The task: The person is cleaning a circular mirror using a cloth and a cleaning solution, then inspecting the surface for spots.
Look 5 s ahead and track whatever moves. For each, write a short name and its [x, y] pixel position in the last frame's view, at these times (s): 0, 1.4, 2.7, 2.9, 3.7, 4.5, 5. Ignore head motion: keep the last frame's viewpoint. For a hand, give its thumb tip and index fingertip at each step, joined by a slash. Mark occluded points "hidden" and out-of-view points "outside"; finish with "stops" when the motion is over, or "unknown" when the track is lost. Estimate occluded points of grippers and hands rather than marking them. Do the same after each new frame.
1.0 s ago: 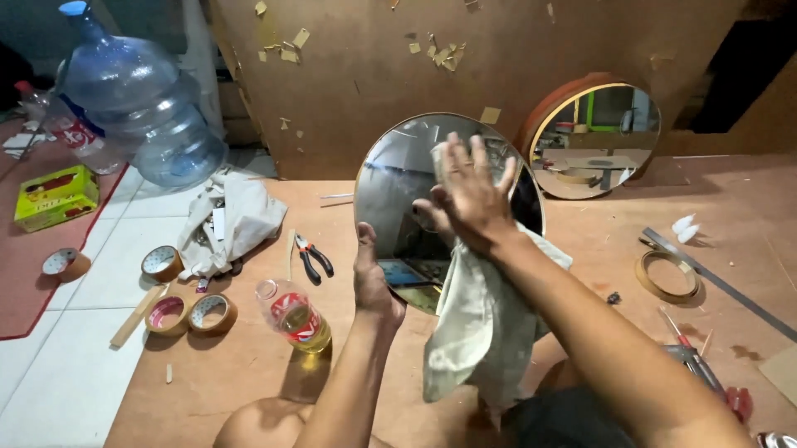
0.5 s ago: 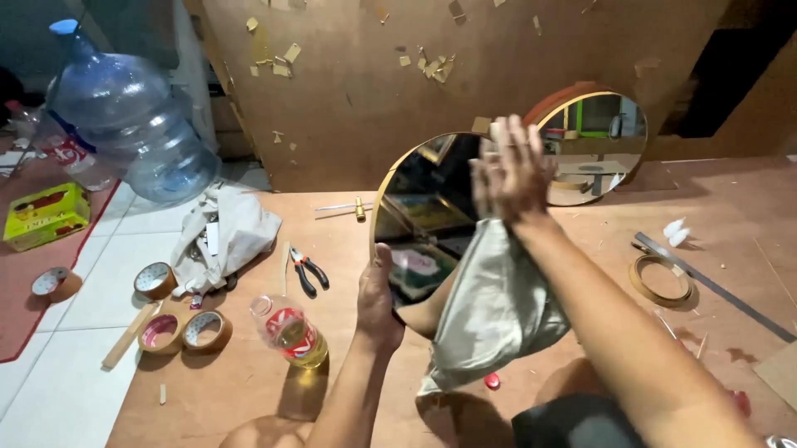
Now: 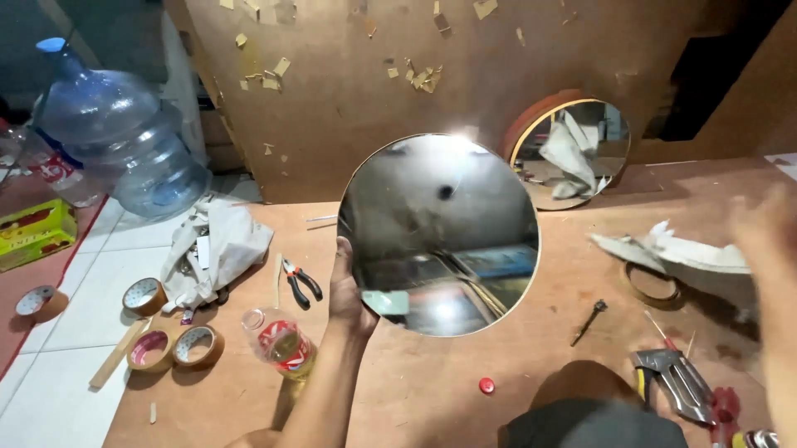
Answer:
round mirror with plywood back: [438, 234] [559, 179] [534, 190] [534, 189] [529, 168] [589, 207] [503, 171]
off-white wiping cloth: [682, 253] [793, 316] stops
left hand: [336, 236]/[371, 226] [484, 163]/[502, 167] [449, 172]/[445, 176] [449, 174]/[445, 172] [439, 170]/[441, 159] [632, 226]/[600, 164] [419, 203]/[418, 193]
right hand: [731, 199]/[770, 186] [574, 237]/[570, 237] [634, 172]/[630, 176] [628, 173]/[641, 172] [627, 175]/[618, 170] [580, 239]/[577, 228] [598, 146]/[608, 127]

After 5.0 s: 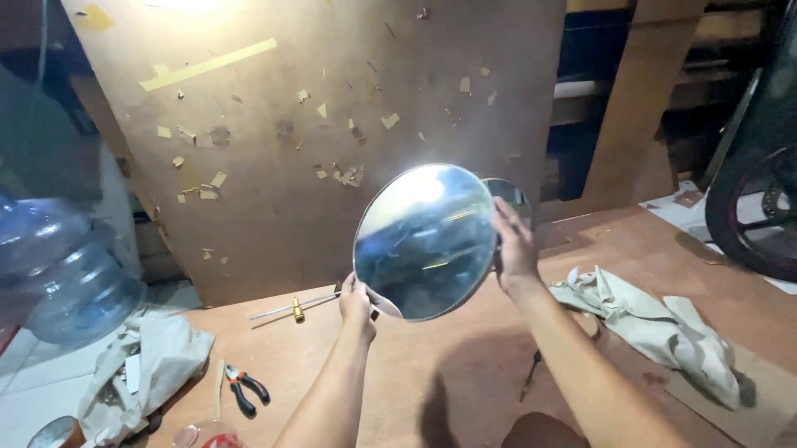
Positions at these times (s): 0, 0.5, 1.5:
round mirror with plywood back: [426, 241] [386, 263] [378, 357]
left hand: [358, 280]/[356, 270] [308, 298]/[316, 299] [307, 382]/[300, 377]
right hand: [492, 214]/[497, 198] [460, 253]/[461, 232] [439, 321]/[443, 316]

